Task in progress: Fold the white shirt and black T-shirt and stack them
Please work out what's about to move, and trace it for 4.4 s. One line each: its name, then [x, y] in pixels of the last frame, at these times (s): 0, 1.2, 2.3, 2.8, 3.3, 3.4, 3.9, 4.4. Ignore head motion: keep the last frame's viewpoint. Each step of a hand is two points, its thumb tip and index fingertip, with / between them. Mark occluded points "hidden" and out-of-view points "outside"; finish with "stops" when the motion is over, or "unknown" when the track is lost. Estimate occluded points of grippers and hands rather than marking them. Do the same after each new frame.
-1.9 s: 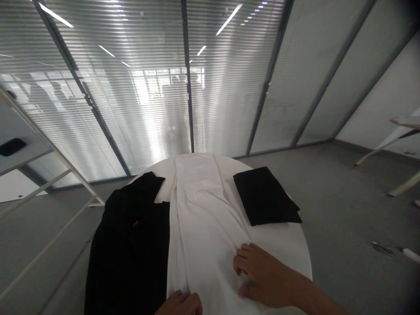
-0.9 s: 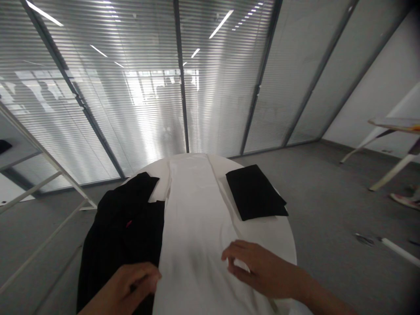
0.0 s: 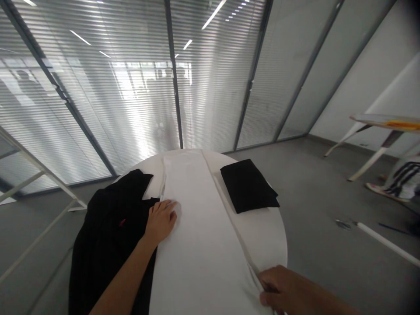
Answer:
white shirt: [197, 227] [192, 215] [190, 208] [190, 209] [189, 205] [189, 204] [188, 193] [189, 198]
right hand: [268, 298]/[276, 310] [207, 179]/[209, 181] [199, 159]/[201, 155] [202, 159]/[203, 156] [200, 156]/[203, 151] [199, 156]/[202, 152] [202, 145]/[204, 139] [200, 155]/[201, 151]

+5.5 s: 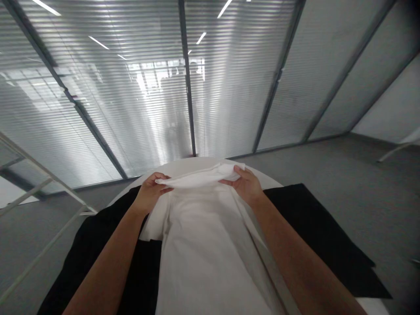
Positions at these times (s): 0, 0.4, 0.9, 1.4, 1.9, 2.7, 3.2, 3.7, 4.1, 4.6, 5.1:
white shirt: [209, 245] [209, 266] [208, 265] [207, 264] [208, 261] [208, 263] [205, 257] [205, 260] [204, 260] [207, 260] [208, 257]
left hand: [170, 185]/[165, 182] [169, 212]/[167, 212] [178, 202]/[181, 193] [182, 205]/[179, 192] [173, 200]/[170, 192] [174, 202]/[170, 205] [167, 191]/[167, 190] [162, 190]/[161, 182] [163, 190]/[166, 184] [171, 194]/[172, 192] [166, 187]/[168, 181]
right hand: [235, 168]/[231, 168] [232, 204]/[228, 209] [218, 198]/[216, 196] [212, 200]/[214, 189] [227, 190]/[226, 184] [222, 191]/[222, 190] [224, 179]/[224, 176] [226, 179]/[223, 176] [229, 175]/[224, 172] [228, 174]/[224, 171] [231, 169]/[227, 165]

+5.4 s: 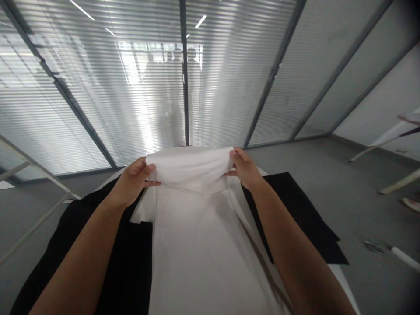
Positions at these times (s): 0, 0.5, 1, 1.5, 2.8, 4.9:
white shirt: [199, 232] [199, 234] [200, 235] [206, 265] [211, 268] [208, 274]
left hand: [156, 166]/[158, 163] [157, 176]/[161, 173] [155, 179]/[161, 174] [158, 225]/[165, 224] [182, 220]/[183, 205] unknown
right hand: [230, 152]/[226, 152] [230, 156]/[223, 156] [232, 159]/[225, 158] [237, 189]/[233, 191] [223, 189]/[225, 185] [224, 197]/[226, 203]

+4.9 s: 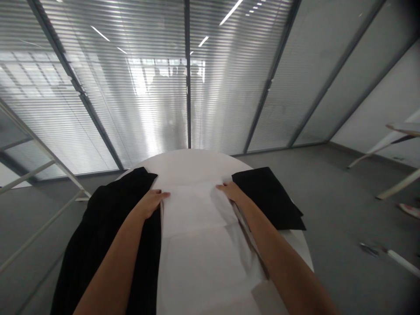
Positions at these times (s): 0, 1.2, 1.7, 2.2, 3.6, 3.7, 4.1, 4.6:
white shirt: [203, 243] [196, 215] [202, 234] [207, 264] [201, 251] [201, 251] stops
right hand: [217, 186]/[219, 190] [234, 182]/[230, 171] [251, 227]/[248, 220] [254, 237]/[251, 241] [231, 204]/[230, 207] [232, 203]/[230, 206] [228, 199]/[227, 206] [227, 201]/[223, 202]

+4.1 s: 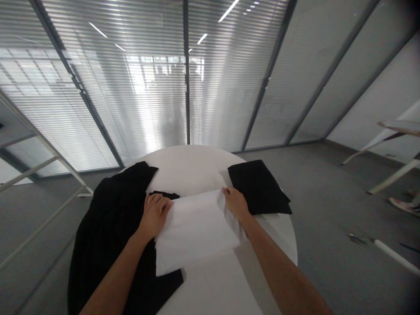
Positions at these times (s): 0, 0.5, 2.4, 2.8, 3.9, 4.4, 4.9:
white shirt: [198, 229] [197, 228] [262, 189] stops
black T-shirt with pink lettering: [119, 234] [119, 234] [119, 234] [119, 234] [149, 241] [150, 230] [173, 218]
left hand: [171, 202]/[171, 204] [167, 198]/[168, 202] [163, 200]/[165, 200] [163, 204]/[167, 202] [172, 185]/[176, 186] [130, 188]/[132, 188] [118, 209]/[116, 216]
right hand: [224, 188]/[223, 194] [222, 188]/[219, 190] [272, 201]/[275, 194] [204, 200]/[201, 193] [188, 191]/[188, 185] [202, 168]/[203, 167] [225, 166]/[229, 168]

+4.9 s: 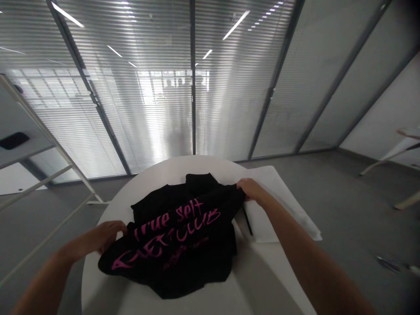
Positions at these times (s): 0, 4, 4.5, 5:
black T-shirt with pink lettering: [180, 236] [190, 206] [189, 215] [190, 221]
left hand: [127, 224]/[124, 230] [168, 230]/[183, 214] [177, 270]/[190, 245] [159, 248]/[160, 251]
right hand: [233, 181]/[237, 182] [261, 154]/[259, 157] [234, 176]/[236, 174] [251, 184]/[250, 187]

